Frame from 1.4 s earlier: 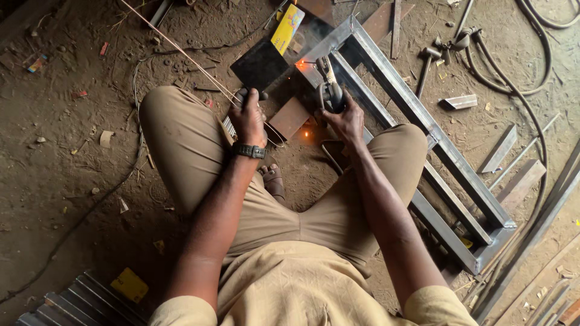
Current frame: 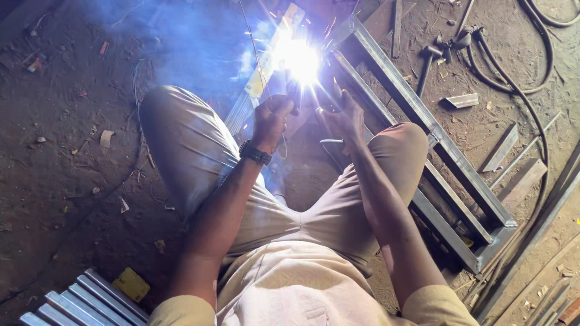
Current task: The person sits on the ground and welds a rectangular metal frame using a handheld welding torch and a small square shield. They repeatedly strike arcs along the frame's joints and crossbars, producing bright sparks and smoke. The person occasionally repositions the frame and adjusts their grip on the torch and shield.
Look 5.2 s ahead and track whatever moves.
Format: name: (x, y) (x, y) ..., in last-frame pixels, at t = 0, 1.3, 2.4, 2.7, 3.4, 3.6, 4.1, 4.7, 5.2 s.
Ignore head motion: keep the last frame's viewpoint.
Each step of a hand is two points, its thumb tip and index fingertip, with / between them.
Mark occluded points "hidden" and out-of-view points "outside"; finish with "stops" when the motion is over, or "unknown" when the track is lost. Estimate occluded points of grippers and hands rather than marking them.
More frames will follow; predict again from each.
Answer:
black square welding shield: (299, 80) (305, 79) (273, 63) (311, 80) (311, 80) (302, 75) (287, 67) (315, 81) (294, 69)
long thin copper-colored wire rod: (253, 45) (260, 48) (201, 49) (255, 45) (257, 45) (233, 30) (218, 43) (263, 42) (225, 40)
left hand: (291, 103)/(292, 104) (293, 102)/(296, 102) (262, 87)/(264, 90) (292, 96)/(295, 98) (293, 99)/(296, 101) (285, 91)/(281, 104) (274, 86)/(278, 92) (298, 98)/(300, 102) (279, 90)/(282, 96)
right hand: (320, 109)/(338, 89) (324, 108)/(341, 92) (323, 107)/(347, 85) (323, 106)/(343, 87) (323, 106)/(340, 90) (324, 104)/(341, 79) (325, 104)/(347, 83) (328, 104)/(344, 87) (330, 104)/(352, 86)

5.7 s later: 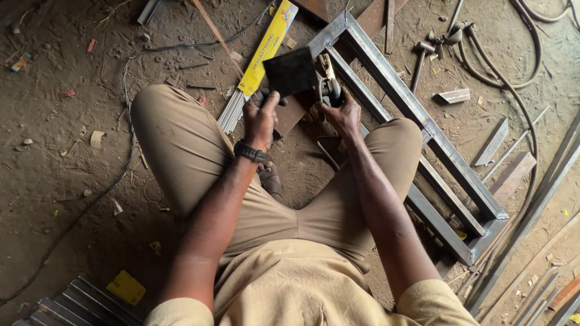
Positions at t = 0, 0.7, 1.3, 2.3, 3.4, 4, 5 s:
black square welding shield: (290, 72) (306, 86) (301, 84) (304, 83) (287, 93) (275, 107) (390, 97)
welding electrode holder with cable: (329, 81) (333, 85) (332, 81) (335, 77) (555, 298) (407, 320) hidden
long thin copper-colored wire rod: (222, 43) (252, 50) (252, 53) (248, 50) (195, 23) (234, 74) (375, 53)
left hand: (275, 93)/(279, 99) (287, 104)/(291, 107) (283, 101)/(287, 105) (287, 100)/(285, 111) (273, 117)/(274, 118) (261, 125)/(260, 125) (356, 117)/(365, 105)
right hand: (319, 105)/(339, 88) (323, 109)/(342, 87) (321, 105)/(341, 86) (325, 103)/(349, 84) (524, 289)/(534, 296) (395, 315)/(399, 325) (410, 123)/(425, 94)

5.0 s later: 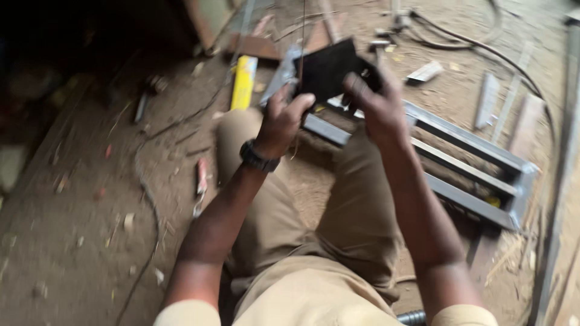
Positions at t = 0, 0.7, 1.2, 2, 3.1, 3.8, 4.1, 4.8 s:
black square welding shield: (326, 71) hidden hidden (521, 55) (455, 167) (446, 172) (440, 171) (460, 178)
rectangular steel frame with crossbars: (403, 140) (403, 140) (403, 140) (403, 140) (403, 117) (414, 121) (418, 119) (437, 104)
long thin copper-colored wire rod: (302, 45) (185, 117) hidden hidden hidden hidden hidden hidden
left hand: (309, 95)/(314, 85) (203, 168)/(185, 161) (193, 197)/(158, 186) (321, 72)/(310, 46) (354, 136)/(363, 123) (362, 124)/(362, 115) (376, 109)/(387, 100) (398, 75)/(424, 43)
right hand: (347, 81)/(351, 59) (415, 53)/(417, 50) (404, 55)/(408, 51) (557, 66)/(577, 55) (472, 173)/(472, 158) (462, 167)/(451, 157) (454, 169)/(442, 159) (472, 175)/(464, 165)

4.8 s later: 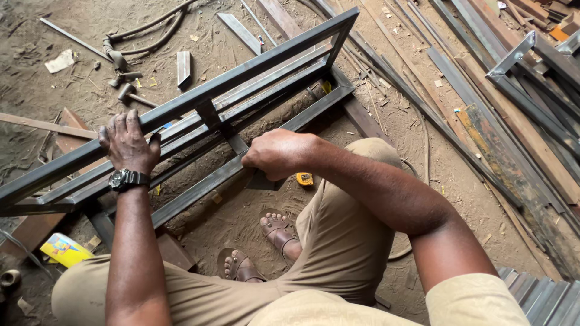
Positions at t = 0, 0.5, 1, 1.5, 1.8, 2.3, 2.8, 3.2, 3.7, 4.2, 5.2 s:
black square welding shield: (265, 180) (261, 173) (269, 167) (270, 163) (268, 160) (231, 120) (214, 102) (180, 123) (218, 113) (313, 52) (347, 7)
welding electrode holder with cable: hidden hidden hidden hidden hidden hidden hidden (387, 177) (393, 184) (435, 91) (397, 60)
rectangular steel frame with crossbars: (210, 116) (209, 111) (212, 109) (212, 111) (211, 110) (234, 120) stops
left hand: (159, 143)/(132, 112) (150, 139)/(125, 105) (153, 133)/(126, 101) (159, 138)/(128, 102) (159, 139)/(128, 103) (187, 137)/(152, 100) (191, 117)/(192, 115) (162, 134)/(163, 127) (215, 127)/(203, 112) (305, 75)/(295, 55) (332, 35)/(326, 18)
right hand: (266, 170)/(255, 168) (265, 160)/(254, 160) (266, 155)/(255, 156) (269, 148)/(258, 150) (267, 146)/(257, 146) (242, 110)/(243, 110) (322, 84)/(332, 51) (371, 194)/(390, 189) (384, 196)/(398, 193) (436, 117)/(453, 93) (375, 95)/(416, 56)

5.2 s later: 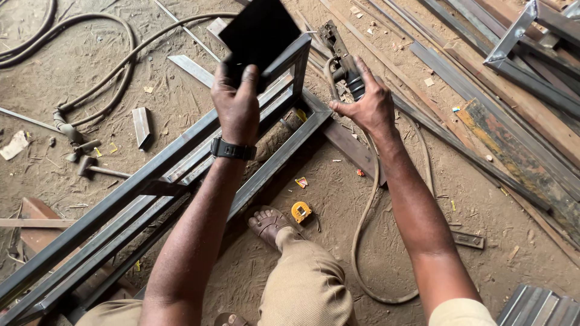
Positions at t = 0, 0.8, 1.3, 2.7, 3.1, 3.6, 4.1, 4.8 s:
black square welding shield: (259, 33) (310, 64) (237, 41) (253, 44) (299, 64) (275, 55) (269, 57) (262, 69)
welding electrode holder with cable: (343, 63) (346, 65) (346, 64) (346, 70) (344, 76) (343, 66) (350, 75) (363, 83)
left hand: (252, 66)/(243, 49) (286, 89)/(287, 71) (235, 73)/(225, 63) (249, 79)/(239, 67) (278, 90)/(275, 73) (263, 84)/(258, 72) (262, 88)/(256, 76) (253, 97)/(248, 86)
right hand: (331, 104)/(363, 54) (333, 107)/(359, 59) (333, 109)/(363, 60) (330, 113)/(365, 64) (328, 116)/(356, 65) (325, 113)/(362, 65) (334, 118)/(367, 70) (340, 127)/(374, 100)

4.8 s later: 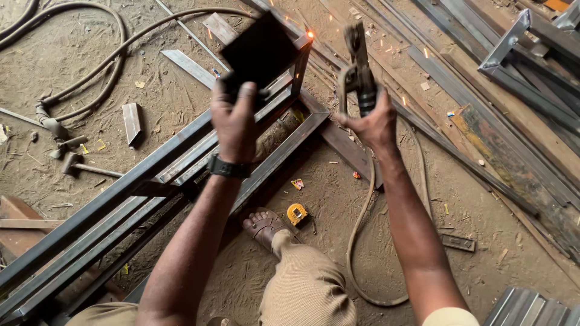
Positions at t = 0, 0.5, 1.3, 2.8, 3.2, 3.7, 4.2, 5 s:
black square welding shield: (259, 51) (228, 68) (303, 115) (301, 118) (302, 119) (292, 116) (69, 150) outside
welding electrode holder with cable: (361, 69) (314, 140) hidden hidden hidden (323, 139) (297, 171) outside
left hand: (249, 81)/(243, 69) (223, 103)/(215, 94) (282, 134)/(280, 120) (282, 137)/(281, 126) (283, 138)/(282, 126) (274, 137)/(271, 123) (76, 187)/(61, 177) outside
right hand: (336, 114)/(371, 87) (325, 148)/(332, 141) (317, 129)/(328, 130) (314, 131)/(324, 131) (312, 132)/(325, 131) (312, 139)/(329, 121) (316, 175)/(314, 164) outside

